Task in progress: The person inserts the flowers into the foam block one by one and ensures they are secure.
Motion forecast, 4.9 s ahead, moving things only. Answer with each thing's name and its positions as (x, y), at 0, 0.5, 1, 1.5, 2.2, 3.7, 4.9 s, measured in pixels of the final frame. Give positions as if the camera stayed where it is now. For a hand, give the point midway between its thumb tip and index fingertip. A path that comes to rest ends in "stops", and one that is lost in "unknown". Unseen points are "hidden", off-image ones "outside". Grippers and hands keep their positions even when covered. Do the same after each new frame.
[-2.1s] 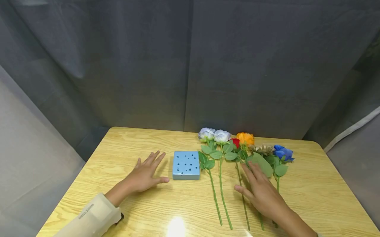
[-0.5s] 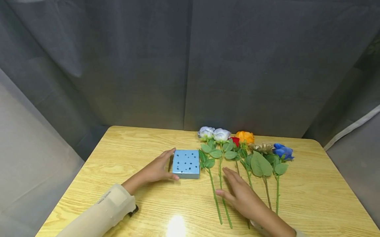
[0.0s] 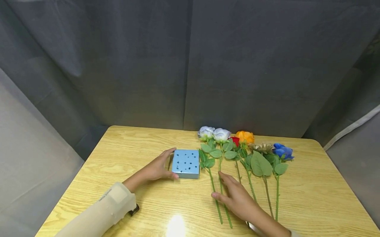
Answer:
white rose with green stem: (210, 172) (210, 172) (210, 172) (210, 172) (209, 173) (208, 167) (203, 151)
right hand: (220, 179) (218, 182) (217, 184) (215, 186) (217, 183) (213, 179) (207, 173)

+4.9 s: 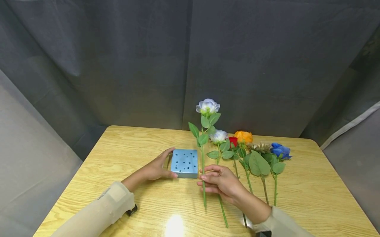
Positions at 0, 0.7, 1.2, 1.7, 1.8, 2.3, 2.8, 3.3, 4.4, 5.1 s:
white rose with green stem: (202, 151) (201, 137) (199, 129) (197, 121) (196, 121) (192, 117) (190, 115) (187, 116) (182, 116) (182, 121)
right hand: (206, 172) (203, 163) (200, 155) (196, 147) (196, 146) (191, 140) (188, 137) (186, 138) (183, 138) (182, 143)

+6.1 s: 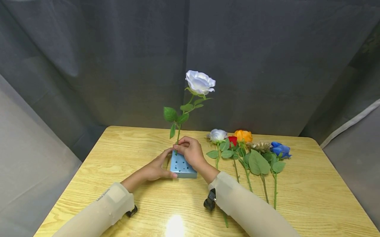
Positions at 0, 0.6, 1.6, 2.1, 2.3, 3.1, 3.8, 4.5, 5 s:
right hand: (181, 146) (181, 146) (181, 148) (181, 149) (181, 149) (182, 149) (186, 148) (193, 151) (200, 155)

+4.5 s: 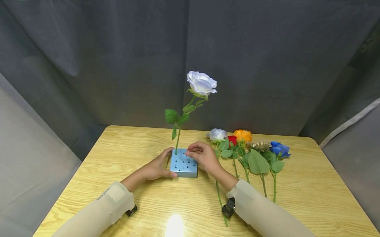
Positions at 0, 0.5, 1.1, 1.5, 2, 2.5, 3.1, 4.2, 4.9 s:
right hand: (192, 151) (199, 154) (208, 160) (212, 163) (217, 168) (221, 172) (221, 176) (222, 178) (216, 177)

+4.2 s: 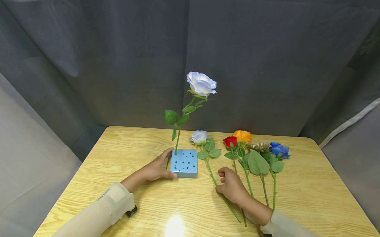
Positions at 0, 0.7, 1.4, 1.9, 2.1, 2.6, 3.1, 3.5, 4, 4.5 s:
white rose with green stem: (212, 175) (211, 173) (208, 171) (208, 168) (208, 164) (210, 150) (213, 137) (211, 131) (206, 119) (200, 114)
right hand: (222, 178) (216, 177) (215, 178) (214, 177) (214, 175) (213, 170) (210, 162) (207, 156) (203, 145) (196, 137)

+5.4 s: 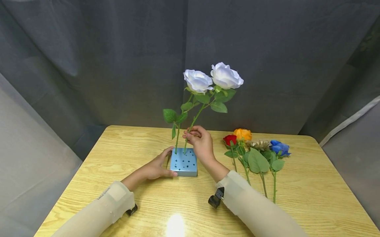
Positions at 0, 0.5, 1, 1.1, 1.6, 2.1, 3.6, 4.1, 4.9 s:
right hand: (192, 131) (191, 132) (190, 132) (190, 132) (189, 134) (188, 138) (189, 145) (189, 145) (194, 144)

